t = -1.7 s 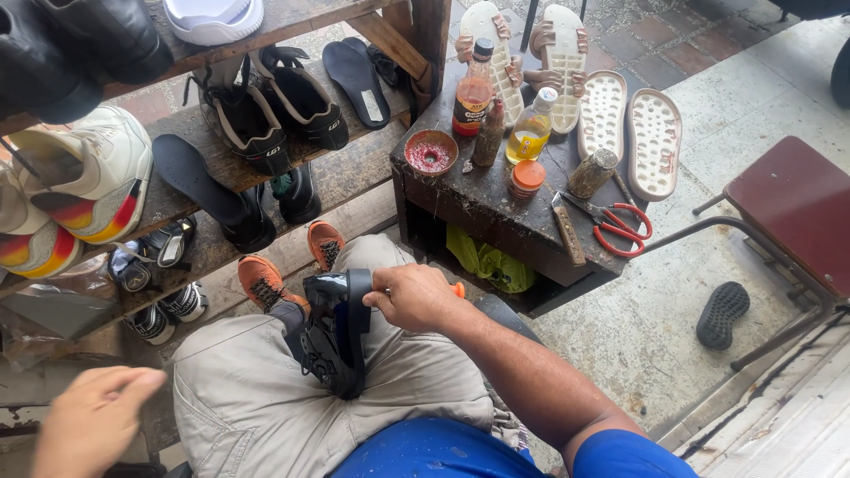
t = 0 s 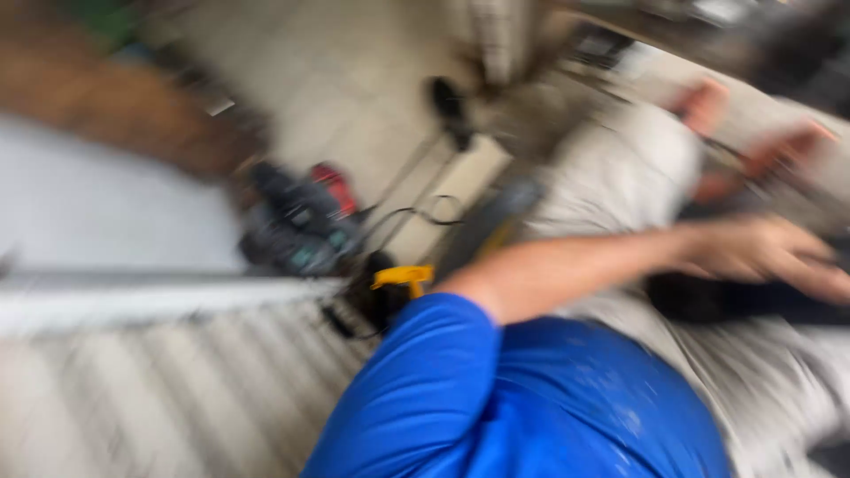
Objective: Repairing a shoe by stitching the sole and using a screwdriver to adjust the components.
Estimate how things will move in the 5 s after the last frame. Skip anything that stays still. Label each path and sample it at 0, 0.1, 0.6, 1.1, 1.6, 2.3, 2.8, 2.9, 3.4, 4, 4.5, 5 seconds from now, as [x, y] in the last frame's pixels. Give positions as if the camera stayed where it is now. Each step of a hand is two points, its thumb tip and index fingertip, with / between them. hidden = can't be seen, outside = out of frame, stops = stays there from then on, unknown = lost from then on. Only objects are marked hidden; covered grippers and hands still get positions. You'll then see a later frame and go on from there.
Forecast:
black shoe: [744, 281] [772, 271] [806, 277] [797, 277] [785, 275] [797, 253] [801, 258] [805, 260] [825, 264] [799, 286] [779, 285] [784, 289]
left hand: [843, 291]/[822, 301] [819, 284]/[792, 283] [783, 279]/[822, 270] [769, 254]/[806, 244] [791, 265]/[811, 257] [785, 236]/[772, 215] [799, 241]/[808, 218] [805, 247]/[818, 218] [820, 252]/outside outside outside [834, 306]/outside
right hand: [769, 254]/[780, 258] outside outside outside outside outside outside outside outside outside outside [844, 393]/outside

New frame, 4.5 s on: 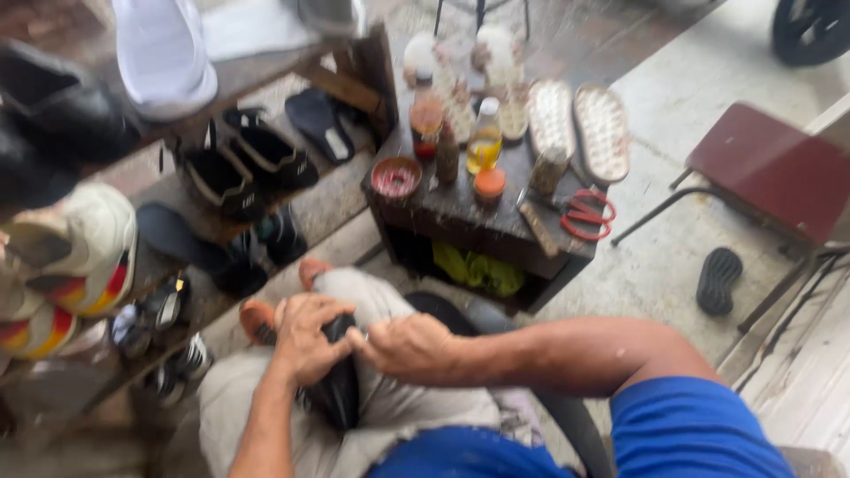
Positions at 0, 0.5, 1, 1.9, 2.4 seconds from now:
black shoe: [337, 374] [338, 375] [339, 382] [319, 371] [316, 365]
orange-handled stitching awl: [379, 340] [387, 354] [382, 362] [415, 408] [438, 418]
left hand: [359, 337]/[354, 314] [356, 349]/[359, 318] [356, 353]/[362, 323] [337, 359]/[312, 302] [325, 373]/[271, 320]
right hand: [373, 346]/[350, 334] [397, 369]/[371, 344] [414, 380]/[374, 352] [441, 417]/[411, 397] [399, 353]/[392, 346]

